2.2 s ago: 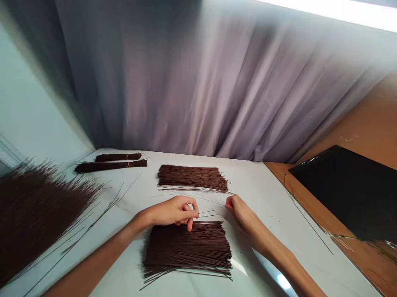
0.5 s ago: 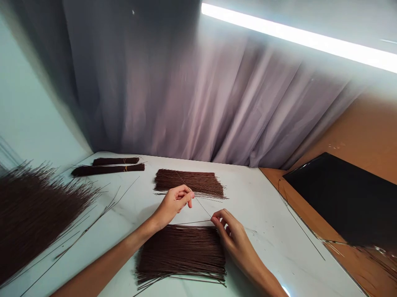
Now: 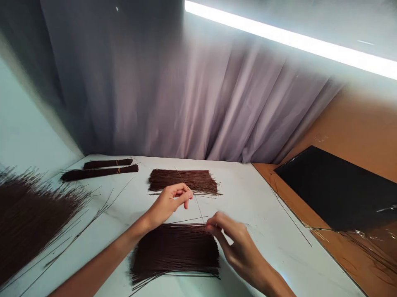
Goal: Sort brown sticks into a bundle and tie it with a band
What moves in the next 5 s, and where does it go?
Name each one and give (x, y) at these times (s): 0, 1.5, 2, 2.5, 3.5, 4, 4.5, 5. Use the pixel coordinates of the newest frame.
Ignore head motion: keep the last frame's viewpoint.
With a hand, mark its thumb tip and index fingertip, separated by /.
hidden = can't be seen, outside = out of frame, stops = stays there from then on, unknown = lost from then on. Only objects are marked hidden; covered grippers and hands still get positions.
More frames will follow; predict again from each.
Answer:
thin brown stick: (195, 199) (206, 209) (200, 200) (201, 200) (196, 197) (209, 198) (291, 208) (288, 213)
left hand: (197, 196)/(194, 204) (201, 209)/(195, 215) (195, 207)/(189, 212) (193, 206)/(188, 210) (200, 192)/(198, 197) (204, 198)/(204, 200) (189, 217)/(188, 226) (189, 218)/(186, 228)
right hand: (213, 220)/(210, 229) (226, 205)/(227, 213) (219, 190)/(219, 194) (198, 198)/(189, 192) (194, 215)/(188, 218) (208, 207)/(204, 215) (280, 196)/(285, 197) (200, 185)/(200, 185)

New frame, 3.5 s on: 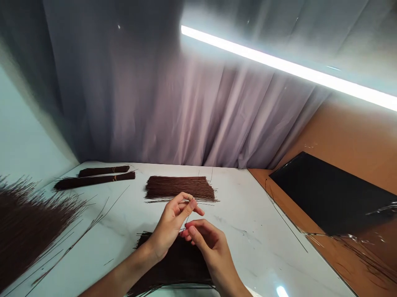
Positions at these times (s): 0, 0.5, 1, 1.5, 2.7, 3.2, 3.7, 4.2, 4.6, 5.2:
thin brown stick: (193, 206) (205, 206) (286, 215) (284, 220) stops
thin brown stick: hidden hidden hidden (177, 200) (190, 204) (189, 204) (195, 206) (198, 217) (196, 211) (207, 215)
left hand: (197, 200)/(196, 205) (202, 206)/(201, 208) (186, 226)/(185, 235) (186, 227)/(184, 237) (190, 197)/(187, 204) (190, 199)/(188, 207) (198, 206)/(194, 216) (204, 227)/(198, 237) (197, 209)/(193, 220) (202, 217)/(200, 225)
right hand: (191, 223)/(186, 226) (205, 215)/(201, 223) (276, 202)/(281, 203) (197, 192)/(197, 193) (212, 219)/(211, 222) (208, 220)/(208, 228) (210, 233)/(206, 240) (212, 236)/(211, 247) (214, 236)/(210, 242) (226, 219)/(223, 225)

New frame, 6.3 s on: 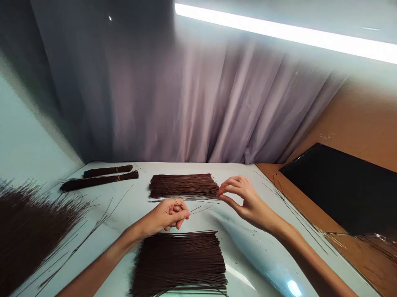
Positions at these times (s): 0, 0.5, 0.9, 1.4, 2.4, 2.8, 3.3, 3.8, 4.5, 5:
thin brown stick: (200, 210) (193, 209) (189, 203) (217, 215) (305, 237) stops
thin brown stick: hidden hidden hidden hidden hidden (183, 199) (194, 201) stops
left hand: (192, 213)/(187, 219) (191, 210)/(185, 217) (186, 203)/(182, 209) (202, 213)/(198, 221) (192, 232)/(189, 243) (192, 224)/(186, 234) (191, 201)/(187, 209) (194, 200)/(192, 206) stops
right hand: (221, 195)/(219, 196) (199, 197)/(195, 196) (214, 189)/(209, 181) (202, 210)/(195, 213) (205, 201)/(206, 200) (211, 197)/(209, 202) (216, 220)/(217, 228) (215, 225)/(212, 227) (213, 225)/(218, 238) (213, 224)/(213, 234)

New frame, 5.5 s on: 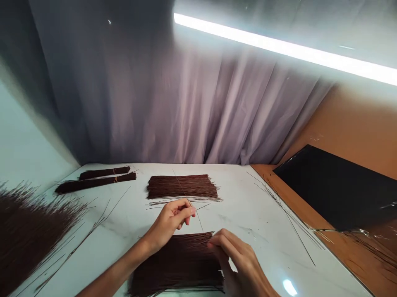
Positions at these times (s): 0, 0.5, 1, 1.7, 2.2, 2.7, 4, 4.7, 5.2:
thin brown stick: (194, 208) (196, 212) (196, 215) (207, 216) (192, 205) (192, 202) (196, 200) (207, 198) (284, 202)
left hand: (199, 209)/(196, 221) (200, 212)/(196, 222) (199, 213)/(195, 225) (204, 216)/(196, 223) (196, 209)/(191, 214) (189, 203)/(186, 209) (194, 202)/(190, 211) (200, 209)/(195, 220) (192, 241)/(189, 244)
right hand: (218, 239)/(212, 249) (215, 242)/(211, 253) (215, 235)/(205, 240) (229, 205)/(230, 214) (220, 185)/(212, 183) (204, 198)/(199, 198) (196, 198)/(194, 208) (210, 190)/(205, 198) (273, 177)/(285, 191)

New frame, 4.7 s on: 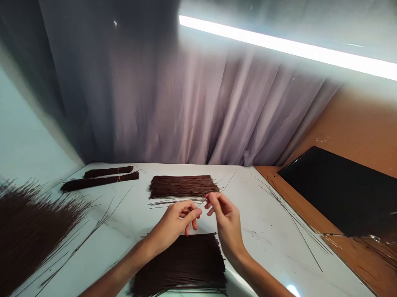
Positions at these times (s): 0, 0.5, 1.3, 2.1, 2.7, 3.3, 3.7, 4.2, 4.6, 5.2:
thin brown stick: (210, 200) (288, 205) hidden hidden hidden hidden hidden hidden hidden hidden
thin brown stick: hidden hidden (186, 198) (193, 201) (191, 204) (190, 203) (206, 226) (206, 228) (196, 216) (197, 214)
left hand: (203, 211)/(198, 221) (194, 243)/(191, 245) (191, 217)/(186, 227) (192, 200)/(189, 207) (192, 199)/(190, 207) (192, 198)/(189, 207) (212, 238)/(206, 250) (214, 248)/(208, 256) (207, 227)/(200, 236) (208, 222)/(200, 232)
right hand: (213, 191)/(208, 199) (277, 179)/(290, 193) (206, 197)/(204, 202) (216, 218)/(214, 222) (212, 222)/(209, 226) (210, 222)/(209, 229) (222, 216)/(217, 219) (219, 217)/(216, 222) (219, 226)/(215, 235) (225, 238)/(224, 250)

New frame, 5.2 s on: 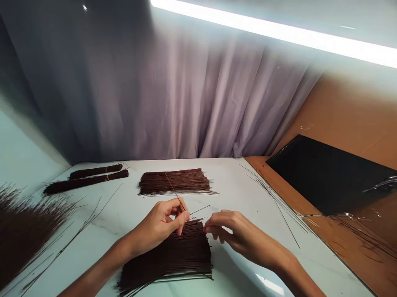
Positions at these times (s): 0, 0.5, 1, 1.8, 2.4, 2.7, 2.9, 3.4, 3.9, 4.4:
thin brown stick: (182, 205) (184, 204) (182, 203) (192, 215) (182, 212) (193, 214) (194, 212) (199, 208) (257, 177) (275, 198)
left hand: (191, 213)/(185, 223) (188, 208)/(184, 219) (190, 207)/(188, 209) (189, 217)/(183, 222) (192, 221)/(190, 224) (192, 216)/(186, 224) (191, 214)/(185, 222) (191, 211)/(186, 216) (179, 231)/(176, 229) (170, 224)/(167, 225)
right hand: (209, 227)/(208, 238) (206, 222)/(207, 235) (209, 221)/(206, 228) (225, 206)/(219, 213) (198, 215)/(179, 205) (205, 210)/(198, 210) (207, 207)/(199, 207) (203, 209)/(202, 218) (254, 182)/(251, 189) (246, 191)/(248, 186)

